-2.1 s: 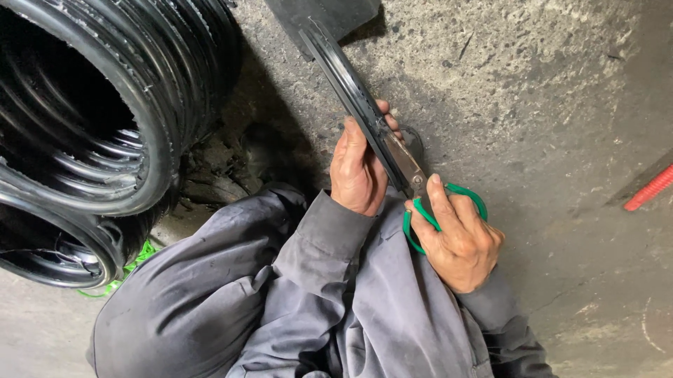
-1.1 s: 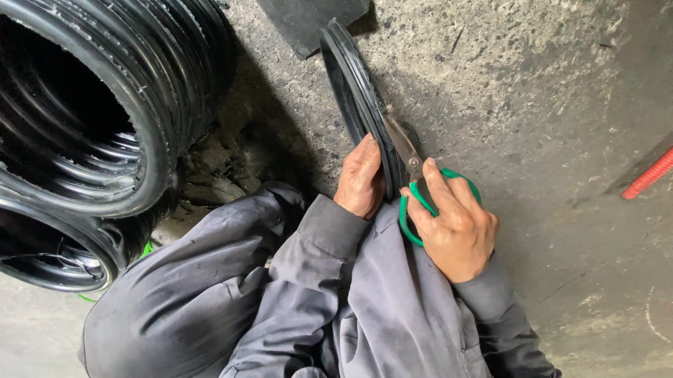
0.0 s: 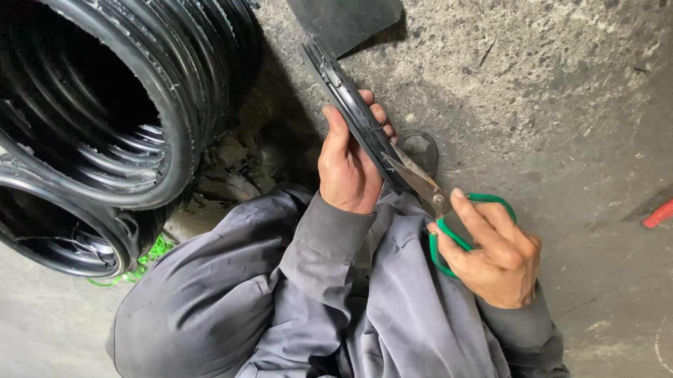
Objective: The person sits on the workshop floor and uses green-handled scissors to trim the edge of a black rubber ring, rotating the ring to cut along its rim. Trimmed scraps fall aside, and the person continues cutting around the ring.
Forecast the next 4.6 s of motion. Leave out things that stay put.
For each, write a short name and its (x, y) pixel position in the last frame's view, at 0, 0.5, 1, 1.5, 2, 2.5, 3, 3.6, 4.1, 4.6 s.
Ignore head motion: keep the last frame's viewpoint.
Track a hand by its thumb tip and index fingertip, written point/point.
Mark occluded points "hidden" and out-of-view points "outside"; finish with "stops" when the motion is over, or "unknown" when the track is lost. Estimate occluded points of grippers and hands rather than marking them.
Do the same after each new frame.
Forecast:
green-handled scissors: (441, 204) (434, 196) (433, 191) (434, 188) (433, 185) (432, 183) (439, 182) (424, 199) (424, 196) (426, 193)
black rubber ring: (355, 116) (363, 115) (363, 111) (366, 112) (370, 113) (372, 115) (379, 117) (346, 114) stops
left hand: (324, 110)/(369, 96) (342, 117)/(383, 103) (353, 115)/(392, 104) (366, 118)/(401, 107) (379, 130)/(408, 123) (387, 139)/(411, 136) (397, 148)/(419, 141) (315, 110)/(360, 94) (311, 106)/(357, 88) (325, 110)/(370, 93)
right hand: (436, 228)/(453, 193) (429, 218)/(428, 214) (426, 215)/(425, 205) (423, 213)/(444, 182) (423, 214)/(424, 199) (423, 212)/(421, 204) (427, 211)/(426, 199) (422, 220)/(433, 194) (422, 217)/(438, 187) (419, 216)/(420, 202)

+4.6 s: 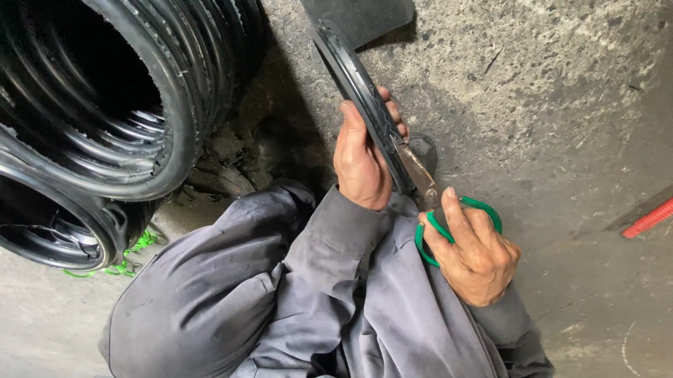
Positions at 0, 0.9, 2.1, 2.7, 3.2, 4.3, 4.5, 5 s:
green-handled scissors: (433, 197) (429, 189) (428, 192) (439, 205) (438, 200) (427, 187) (426, 184) (430, 174)
black rubber ring: (362, 107) (369, 109) (373, 133) (368, 127) (370, 124) (371, 126) (370, 126) (377, 129)
left hand: (339, 106)/(384, 92) (363, 117)/(399, 109) (344, 112)/(391, 103) (333, 110)/(376, 98) (352, 115)/(392, 106) (362, 126)/(396, 120) (365, 128)/(397, 123) (383, 137)/(410, 131)
right hand: (424, 219)/(429, 206) (417, 213)/(440, 182) (421, 217)/(437, 180) (433, 228)/(437, 225) (431, 225)/(443, 199) (423, 217)/(417, 206) (422, 216)/(417, 205) (426, 204)/(419, 195)

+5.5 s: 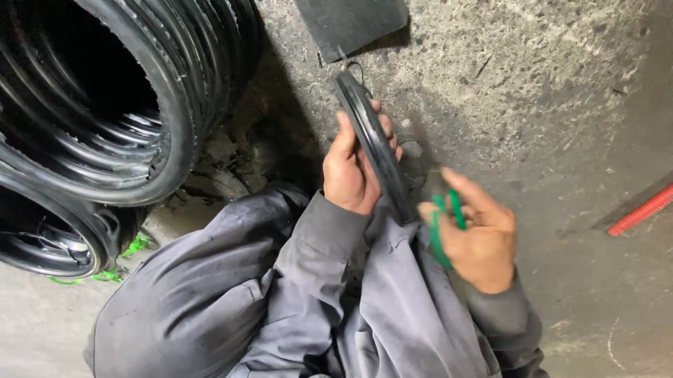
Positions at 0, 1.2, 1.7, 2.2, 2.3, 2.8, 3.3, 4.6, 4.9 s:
green-handled scissors: (437, 185) (422, 193) (432, 197) (420, 191) (417, 189) (423, 194) (420, 191) (432, 194) (434, 189)
black rubber ring: (375, 146) (358, 112) (350, 110) (356, 106) (355, 106) (353, 109) (357, 108) (372, 111) (376, 112)
left hand: (337, 114)/(375, 104) (329, 107)/(365, 89) (308, 99)/(346, 79) (306, 94)/(343, 74) (305, 94)/(342, 74) (307, 94)/(344, 74) (312, 97)/(351, 78) (368, 124)/(397, 110) (377, 131)/(403, 120)
right hand: (427, 211)/(443, 174) (418, 213)/(436, 185) (423, 212)/(446, 184) (418, 210)/(434, 181) (414, 208)/(432, 180) (418, 205)/(436, 184) (417, 207)/(434, 182) (423, 215)/(443, 187) (423, 214)/(439, 188)

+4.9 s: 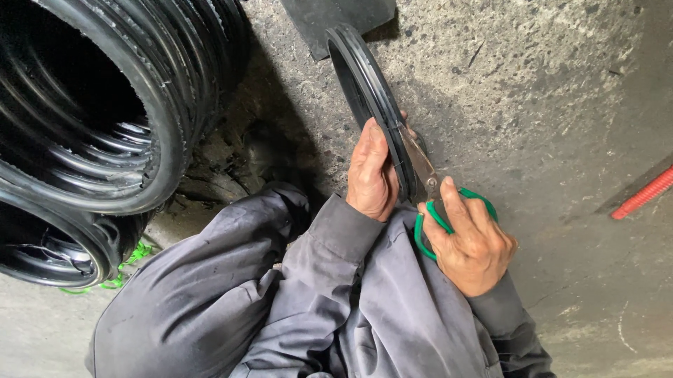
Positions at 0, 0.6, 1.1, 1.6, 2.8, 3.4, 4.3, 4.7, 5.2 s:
green-handled scissors: (433, 187) (436, 176) (446, 199) (425, 191) (431, 185) (442, 188) (438, 179) (438, 177) (447, 191)
black rubber ring: (371, 111) (382, 122) (352, 112) (356, 111) (370, 110) (371, 110) (378, 113) (382, 119) (374, 119)
left hand: (373, 131)/(399, 117) (377, 135)/(410, 125) (318, 110)/(359, 91) (325, 110)/(360, 89) (351, 115)/(377, 96) (358, 115)/(383, 96) (374, 126)/(396, 112) (379, 132)/(402, 118) (356, 112)/(384, 95)
right hand: (423, 212)/(438, 186) (426, 203)/(432, 188) (439, 222)/(462, 185) (420, 209)/(439, 177) (426, 207)/(439, 182) (433, 209)/(456, 175) (430, 204)/(448, 172) (433, 206)/(434, 201) (437, 215)/(462, 180)

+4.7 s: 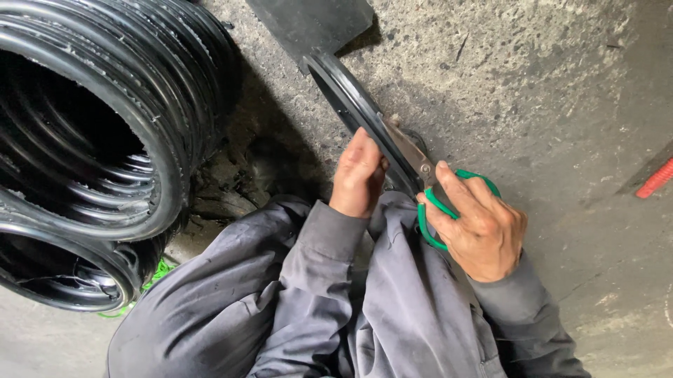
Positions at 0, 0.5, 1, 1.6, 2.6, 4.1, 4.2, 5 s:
green-handled scissors: (428, 174) (437, 188) (432, 185) (434, 172) (427, 185) (428, 192) (429, 193) (430, 187)
black rubber ring: (366, 124) (357, 126) (361, 127) (372, 129) (350, 121) (354, 129) (355, 128) (362, 127)
left hand: (364, 138)/(386, 120) (337, 122)/(365, 101) (351, 130)/(378, 110) (378, 142)/(403, 129) (331, 127)/(361, 106) (330, 136)/(362, 110) (334, 138)/(365, 113) (357, 146)/(382, 123)
right hand: (427, 204)/(426, 200) (432, 213)/(449, 176) (429, 212)/(429, 205) (433, 200)/(446, 165) (426, 204)/(438, 174) (427, 214)/(440, 181) (430, 215)/(440, 184) (427, 211)/(441, 174)

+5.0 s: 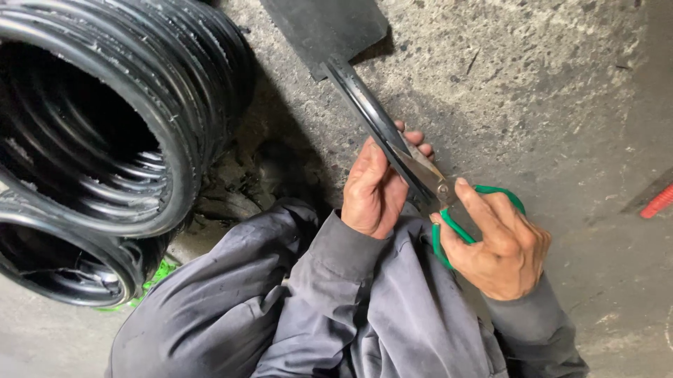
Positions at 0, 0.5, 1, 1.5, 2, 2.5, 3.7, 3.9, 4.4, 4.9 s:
green-handled scissors: (446, 193) (444, 187) (437, 197) (427, 185) (436, 186) (434, 183) (462, 169) (450, 184) (443, 182) (472, 169)
black rubber ring: (379, 130) (382, 129) (355, 113) (357, 110) (358, 111) (361, 111) (379, 116) (373, 114) (376, 117) (389, 119)
left hand: (373, 149)/(399, 128) (370, 144)/(398, 128) (345, 138)/(364, 105) (344, 135)/(362, 99) (357, 137)/(372, 104) (362, 141)/(377, 108) (389, 150)/(400, 122) (386, 148)/(398, 118) (390, 155)/(402, 126) (397, 160)/(403, 121)
right hand: (441, 217)/(458, 180) (441, 215)/(450, 185) (433, 219)/(450, 185) (427, 207)/(439, 175) (431, 209)/(449, 174) (430, 203)/(446, 173) (447, 195)/(460, 181) (443, 205)/(465, 173) (438, 206)/(456, 173) (458, 192)/(474, 177)

